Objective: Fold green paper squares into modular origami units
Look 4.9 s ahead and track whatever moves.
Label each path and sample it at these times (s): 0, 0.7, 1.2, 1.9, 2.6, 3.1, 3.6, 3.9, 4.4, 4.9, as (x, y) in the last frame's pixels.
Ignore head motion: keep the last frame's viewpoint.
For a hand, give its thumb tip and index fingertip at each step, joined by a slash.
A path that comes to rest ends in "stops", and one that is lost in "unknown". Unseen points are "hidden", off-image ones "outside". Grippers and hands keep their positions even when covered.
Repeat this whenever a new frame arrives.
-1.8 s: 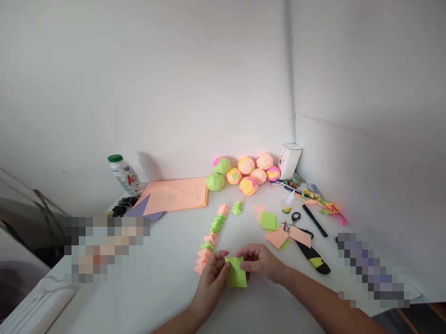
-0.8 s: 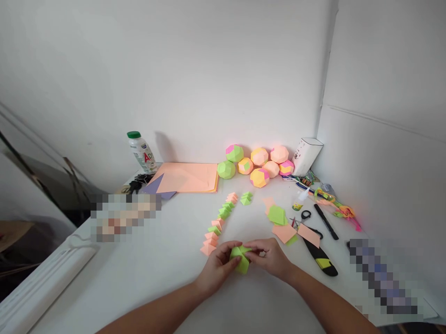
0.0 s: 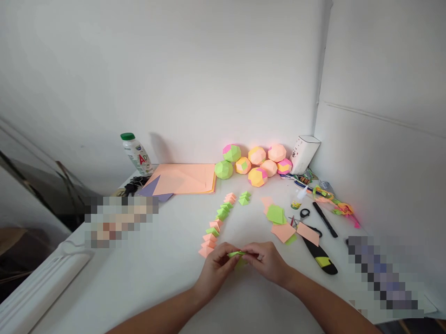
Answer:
green origami paper unit: (238, 256) (242, 264) (241, 264) (245, 271) (241, 265) stops
left hand: (240, 255)/(242, 257) (241, 261)/(244, 256) (241, 260)/(245, 257) (242, 263)/(247, 265) (240, 257)/(247, 259) (240, 260)/(247, 259) (238, 256)/(240, 265) (236, 253)/(237, 268) stops
right hand: (244, 256)/(240, 256) (245, 257)/(246, 253) (244, 256)/(245, 255) (243, 259)/(245, 259) (243, 255)/(248, 260) (244, 256)/(243, 254) (242, 257)/(245, 263) (242, 255)/(247, 260) (242, 252)/(247, 259) (242, 257)/(247, 263)

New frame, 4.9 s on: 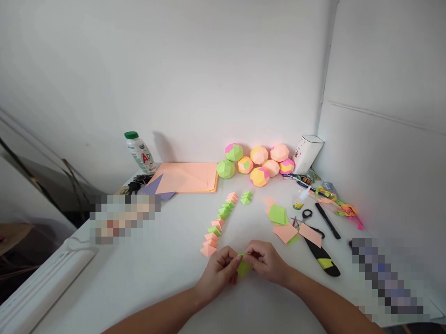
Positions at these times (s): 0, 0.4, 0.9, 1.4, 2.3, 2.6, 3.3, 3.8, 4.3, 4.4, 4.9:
green origami paper unit: (243, 266) (243, 269) (246, 275) (245, 273) (241, 259) (242, 260) (241, 260) (241, 258) (240, 258) (238, 258) (243, 258)
left hand: (243, 256)/(236, 266) (240, 257)/(238, 266) (242, 257)/(233, 270) (242, 258)/(237, 271) (241, 255)/(239, 249) (242, 260)/(240, 247) (243, 260)/(243, 253) (244, 261)/(242, 250) (243, 259)/(244, 253) (242, 258)/(246, 256) (243, 258)/(250, 260)
right hand: (244, 257)/(249, 263) (243, 260)/(249, 270) (246, 262)/(254, 268) (244, 265)/(251, 267) (246, 257)/(249, 262) (246, 256)/(245, 252) (247, 258)/(243, 257) (248, 256)/(246, 261) (245, 265)/(242, 261) (246, 260)/(243, 261) (245, 256)/(246, 259)

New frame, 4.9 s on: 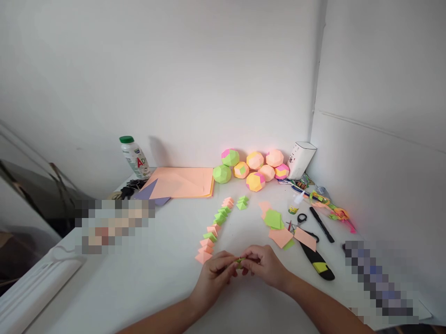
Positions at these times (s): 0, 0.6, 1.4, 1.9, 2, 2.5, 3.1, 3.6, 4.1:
left hand: (239, 263)/(246, 266) (237, 265)/(245, 263) (238, 264)/(234, 277) (235, 256)/(240, 265) (237, 257)/(240, 263) (241, 265)/(242, 268) (239, 260)/(239, 263) (234, 251)/(234, 266) (239, 256)/(233, 269)
right hand: (241, 262)/(241, 265) (240, 261)/(241, 263) (243, 265)/(245, 275) (249, 261)/(239, 260) (247, 264)/(237, 263) (249, 271)/(242, 267) (247, 264)/(243, 261) (242, 268)/(240, 267) (242, 269)/(238, 276)

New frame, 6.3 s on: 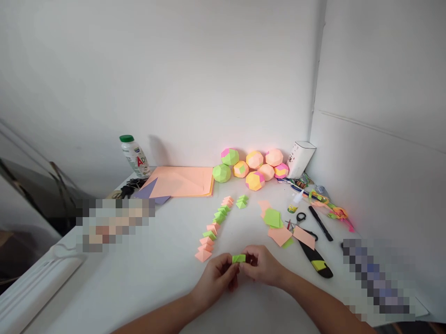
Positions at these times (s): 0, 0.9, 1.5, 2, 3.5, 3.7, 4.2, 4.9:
left hand: (242, 261)/(235, 274) (239, 257)/(235, 274) (233, 249)/(239, 254) (237, 252)/(238, 259) (240, 262)/(246, 257) (239, 262)/(247, 256) (239, 266)/(247, 256) (239, 259)/(246, 254)

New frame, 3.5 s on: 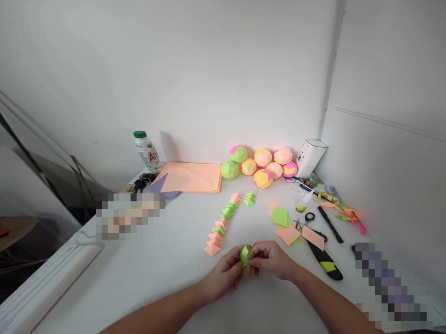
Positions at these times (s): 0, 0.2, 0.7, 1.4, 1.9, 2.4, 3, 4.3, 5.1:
left hand: (249, 258)/(254, 254) (248, 259)/(255, 253) (248, 262)/(255, 253) (248, 255)/(254, 251) (248, 261)/(249, 247) (248, 263)/(248, 248) (250, 268)/(254, 253) (246, 251)/(246, 257) (250, 258)/(256, 262)
right hand: (250, 261)/(250, 261) (251, 263)/(249, 262) (253, 264)/(252, 270) (247, 267)/(249, 270) (247, 262)/(251, 257) (248, 267)/(254, 267) (252, 270)/(247, 258) (250, 260)/(244, 261) (248, 260)/(253, 263)

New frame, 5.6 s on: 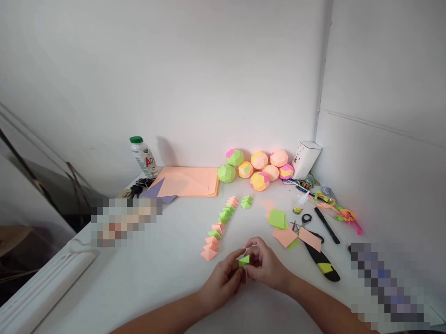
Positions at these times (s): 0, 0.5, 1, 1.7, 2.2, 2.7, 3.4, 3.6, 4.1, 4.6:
green origami paper unit: (244, 261) (244, 263) (244, 263) (244, 254) (246, 221) (244, 206) stops
green paper square: (277, 219) (277, 219) (277, 219) (277, 219) (277, 219) (277, 219) (276, 216) (277, 217) (244, 252) (243, 252)
left hand: (246, 269)/(249, 250) (245, 270)/(250, 255) (243, 261)/(247, 254) (240, 252)/(240, 266) (245, 261)/(245, 263) (246, 261)/(246, 266) (248, 261)/(247, 266) (246, 261)/(247, 265) (241, 250)/(248, 255) (242, 257)/(248, 258)
right hand: (246, 270)/(247, 251) (249, 272)/(245, 257) (246, 272)/(246, 266) (249, 254)/(248, 256) (251, 221)/(253, 225) (250, 209)/(248, 208) (279, 227)/(274, 230) (279, 225)/(277, 232) (244, 264)/(245, 270) (247, 254)/(252, 259)

